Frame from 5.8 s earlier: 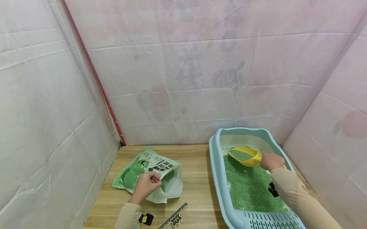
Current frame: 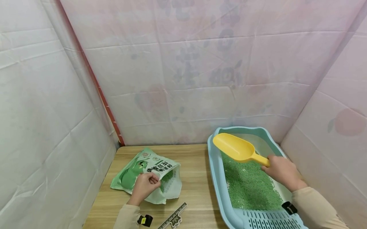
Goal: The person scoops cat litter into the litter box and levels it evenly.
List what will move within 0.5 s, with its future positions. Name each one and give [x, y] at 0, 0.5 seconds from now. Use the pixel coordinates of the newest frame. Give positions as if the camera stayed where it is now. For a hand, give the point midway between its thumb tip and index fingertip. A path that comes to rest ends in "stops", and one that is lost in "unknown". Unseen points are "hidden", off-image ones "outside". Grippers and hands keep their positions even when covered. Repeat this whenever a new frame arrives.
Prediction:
yellow plastic scoop: [239, 149] [229, 152]
right hand: [274, 170] [265, 171]

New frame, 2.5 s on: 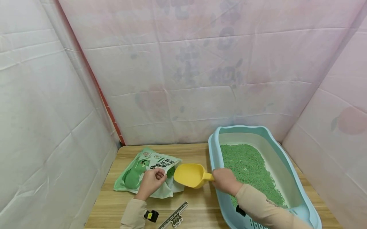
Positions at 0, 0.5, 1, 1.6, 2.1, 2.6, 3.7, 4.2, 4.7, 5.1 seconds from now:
yellow plastic scoop: [193, 176] [191, 176] [190, 176] [186, 175] [179, 175] stops
right hand: [222, 184] [219, 185] [216, 185] [211, 183] [200, 184] [195, 185] [192, 192] [193, 195] stops

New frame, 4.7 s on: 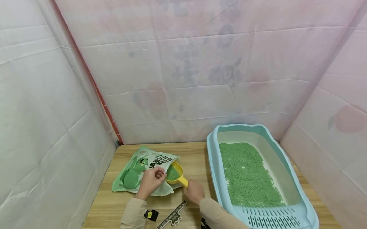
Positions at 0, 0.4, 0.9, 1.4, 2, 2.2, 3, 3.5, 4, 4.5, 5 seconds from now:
yellow plastic scoop: [175, 174] [176, 175] [177, 176] [180, 177] [185, 178] [186, 179] [192, 178] [199, 172] [205, 166] [211, 161] [222, 153]
right hand: [192, 192] [194, 193] [196, 194] [203, 196] [212, 197] [214, 198] [225, 198] [232, 195] [237, 189] [244, 184] [255, 177]

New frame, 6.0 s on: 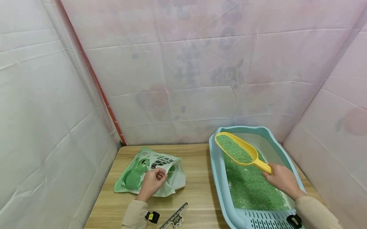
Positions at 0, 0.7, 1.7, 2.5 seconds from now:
yellow plastic scoop: [241, 151] [249, 153] [261, 159] [269, 173]
right hand: [275, 177] [282, 179] [293, 185] [293, 200]

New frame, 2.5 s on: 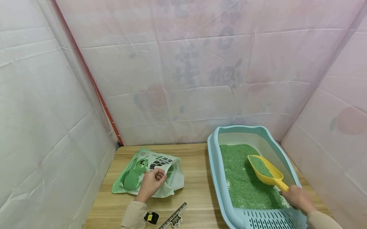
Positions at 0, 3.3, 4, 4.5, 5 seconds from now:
yellow plastic scoop: [268, 172] hidden [260, 173] [251, 169] [251, 164]

